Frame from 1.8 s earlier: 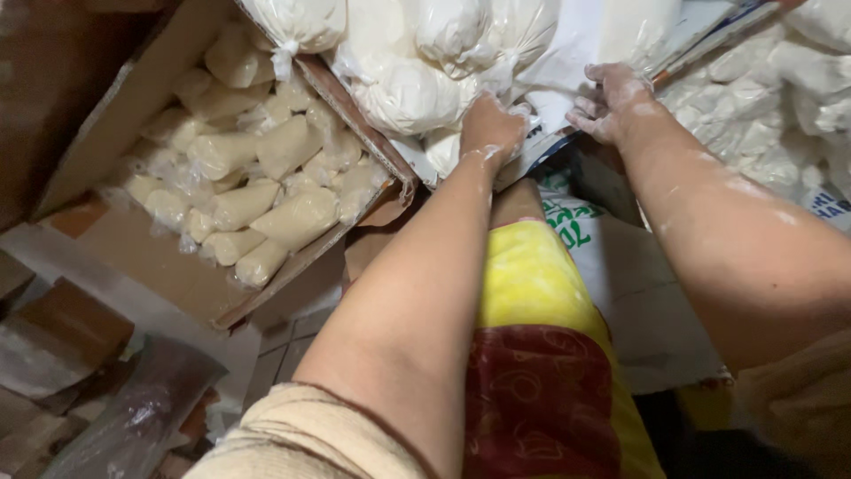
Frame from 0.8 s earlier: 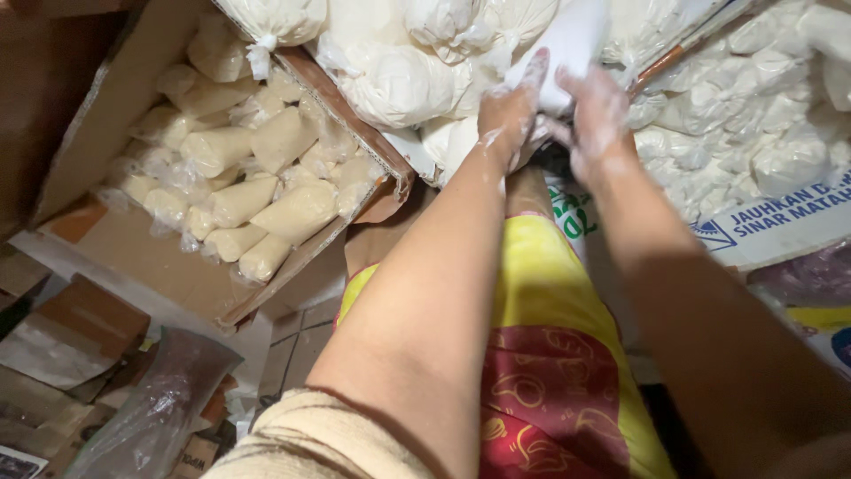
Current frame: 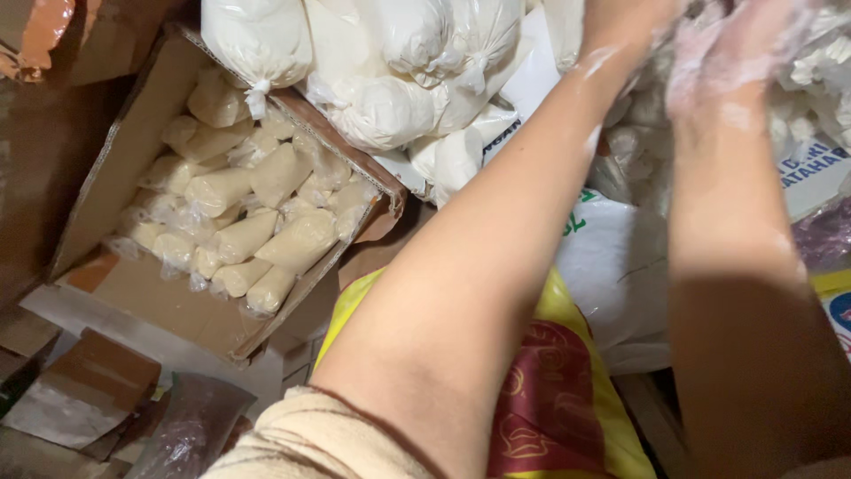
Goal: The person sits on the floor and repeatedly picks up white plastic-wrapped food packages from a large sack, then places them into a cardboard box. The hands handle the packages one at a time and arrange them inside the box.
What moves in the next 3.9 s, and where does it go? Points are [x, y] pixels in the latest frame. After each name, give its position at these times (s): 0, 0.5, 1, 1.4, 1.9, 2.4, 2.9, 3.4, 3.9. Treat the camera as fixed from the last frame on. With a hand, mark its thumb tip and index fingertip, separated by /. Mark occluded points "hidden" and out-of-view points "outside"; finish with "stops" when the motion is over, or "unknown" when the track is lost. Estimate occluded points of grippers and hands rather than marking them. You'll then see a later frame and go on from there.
bright white powder bag: [535, 67] [535, 67] [535, 67] [535, 67] [480, 70] [485, 73] [492, 70] [491, 208] [610, 446]
large cream flour bag: [569, 23] [576, 15] [594, 12] stops
right hand: outside [639, 29]/[647, 2] [527, 61]/[520, 53] [514, 88]/[508, 94] [503, 57]/[491, 63] [506, 56]/[485, 64] [519, 77]/[489, 79] [502, 231]/[489, 239] outside

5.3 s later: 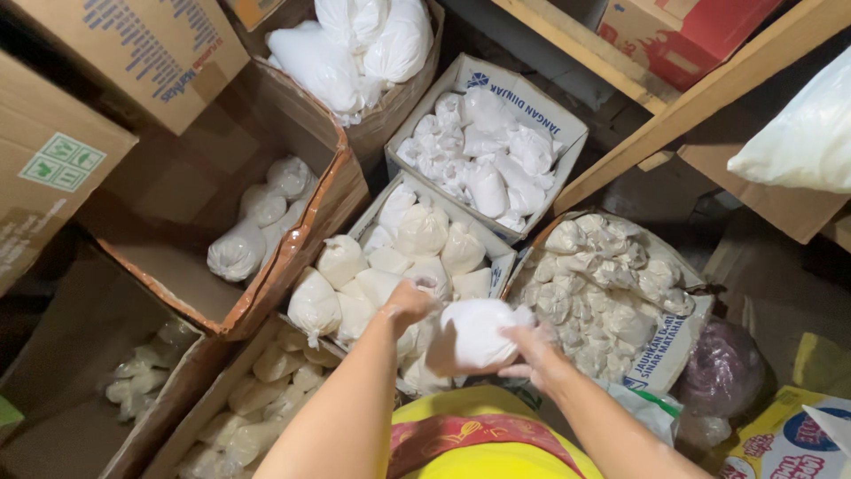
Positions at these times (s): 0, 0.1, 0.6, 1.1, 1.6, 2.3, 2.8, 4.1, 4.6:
bright white powder bag: [479, 335] [490, 305] [464, 141] stops
plump knotted flour bag: [345, 286] [345, 286] [345, 286] [345, 286] [345, 286] [351, 333] [353, 313] [386, 314] [396, 311]
small knotted flour bag: [401, 269] [401, 269] [401, 269] [401, 269] [401, 269] [401, 269] [404, 265] [427, 266] [453, 277]
left hand: [441, 307]/[437, 290] [437, 295]/[429, 283] [464, 222]/[456, 214] [460, 216]/[456, 210] [438, 280]/[437, 273] [370, 314]/[352, 316] [360, 321]/[336, 327] [389, 312]/[388, 318] [361, 322]/[349, 327]
right hand: [505, 327]/[504, 323] [521, 300]/[517, 299] [504, 147]/[499, 149] [497, 195]/[494, 199] [482, 266]/[482, 269] [391, 309]/[388, 314] [363, 317]/[366, 308] [431, 270]/[426, 272] [385, 314]/[378, 314]

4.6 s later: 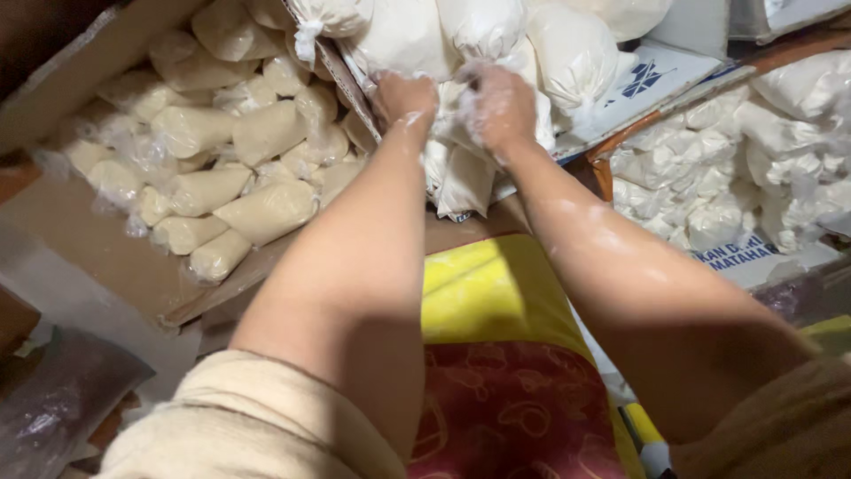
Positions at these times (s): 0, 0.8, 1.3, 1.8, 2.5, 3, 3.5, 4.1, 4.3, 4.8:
long cream flour bag: [403, 40] [424, 53] [421, 47] [416, 92] outside outside outside stops
plump knotted flour bag: [492, 93] [521, 132] [522, 139] [546, 187] hidden hidden hidden hidden hidden hidden
left hand: [421, 75]/[393, 70] [398, 41]/[372, 49] [404, 41]/[390, 51] [393, 112]/[380, 128] unknown
right hand: [476, 96]/[463, 84] [441, 141]/[432, 127] [442, 145]/[441, 138] [503, 192]/[495, 190] unknown

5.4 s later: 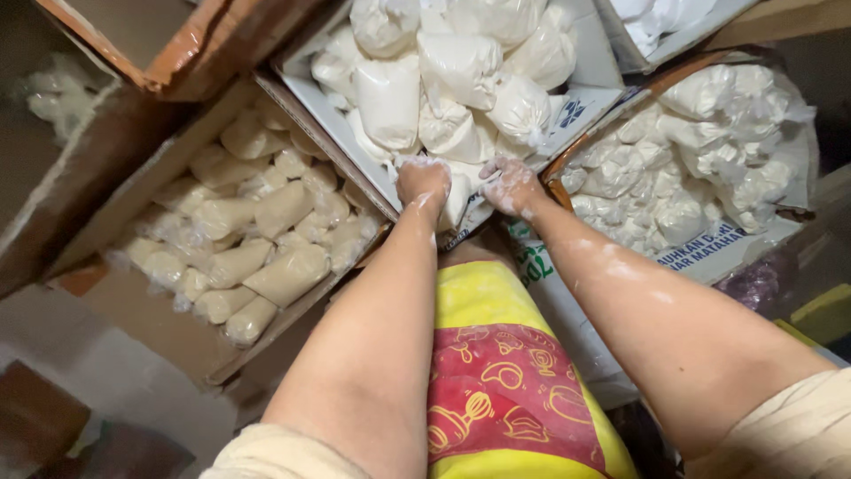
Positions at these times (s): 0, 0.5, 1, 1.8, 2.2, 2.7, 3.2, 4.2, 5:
round cream flour bag: [503, 13] [503, 13] [503, 13] [465, 47] [474, 50] [497, 75] [367, 72] [227, 2] [227, 2]
small knotted flour bag: [519, 109] [519, 109] [493, 110] [508, 128] stops
left hand: [436, 165]/[433, 168] [443, 154]/[441, 158] [458, 127]/[457, 133] [462, 122]/[462, 127] [459, 115]/[458, 119] [451, 104]/[484, 126] [370, 65]/[413, 44] [410, 205]/[418, 198] [382, 238]/[384, 238]
right hand: [482, 190]/[486, 178] [488, 160]/[490, 152] [498, 119]/[503, 102] [493, 38]/[509, 38] [494, 45]/[504, 33] [491, 92]/[512, 60] [373, 117]/[400, 82] [456, 333]/[457, 298] [493, 309]/[495, 288]

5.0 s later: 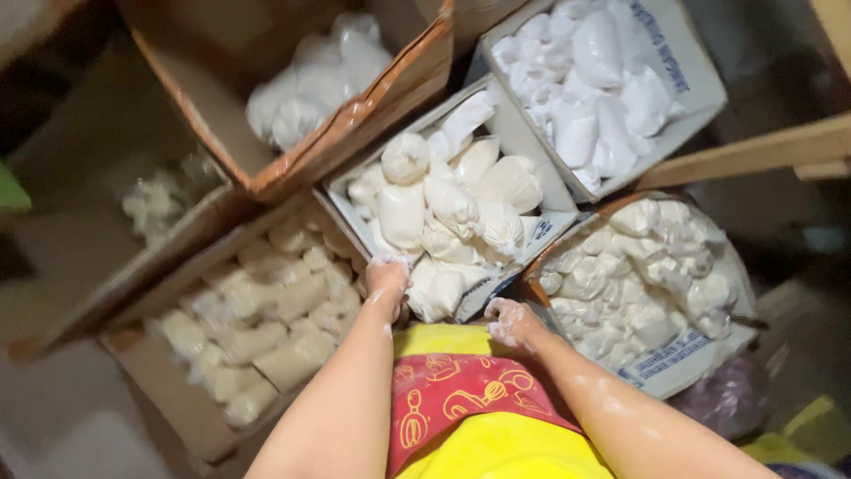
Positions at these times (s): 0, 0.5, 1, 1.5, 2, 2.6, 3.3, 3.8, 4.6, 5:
left hand: [404, 260]/[405, 262] [420, 339]/[408, 342] [406, 354]/[403, 346] [396, 342]/[388, 339] [403, 354]/[399, 355] [439, 265]/[438, 257] [449, 261]/[447, 255] [439, 257]/[438, 243] [450, 262]/[444, 252] [455, 248]/[452, 237]
right hand: [490, 328]/[492, 313] [489, 325]/[508, 319] [474, 306]/[482, 303] [473, 304]/[480, 299] [495, 336]/[497, 342] [455, 276]/[450, 267] [452, 284]/[460, 283] [442, 276]/[449, 271] [462, 230]/[456, 220] [477, 179]/[485, 162]

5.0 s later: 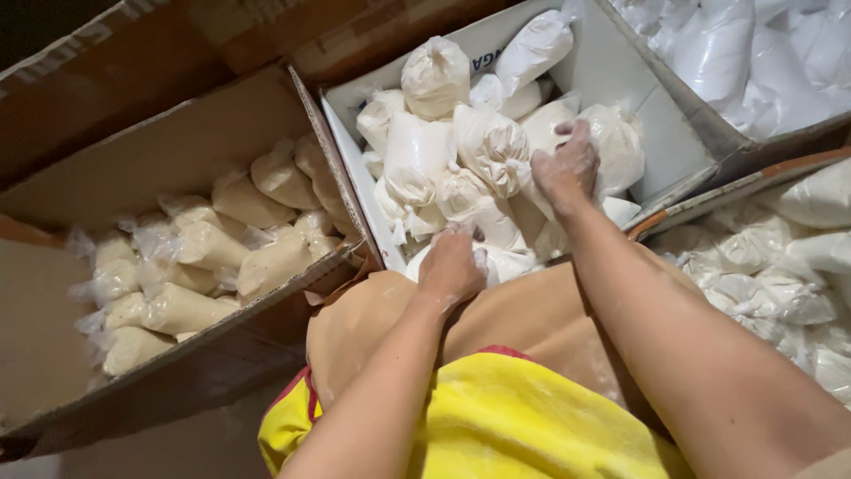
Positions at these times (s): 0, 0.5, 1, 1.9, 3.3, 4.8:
large cream flour bag: [609, 149] [588, 128] [581, 132] [473, 145] hidden hidden
oblong knotted flour bag: [492, 149] [492, 149] [492, 149] hidden hidden [517, 120]
left hand: [481, 255]/[480, 237] [508, 205]/[498, 169] [523, 180]/[509, 170] [374, 134]/[463, 148] outside [445, 143]/[454, 146]
right hand: [545, 155]/[565, 131] [576, 135]/[621, 91] [584, 134]/[598, 116] [448, 266]/[409, 210] outside [495, 192]/[509, 151]

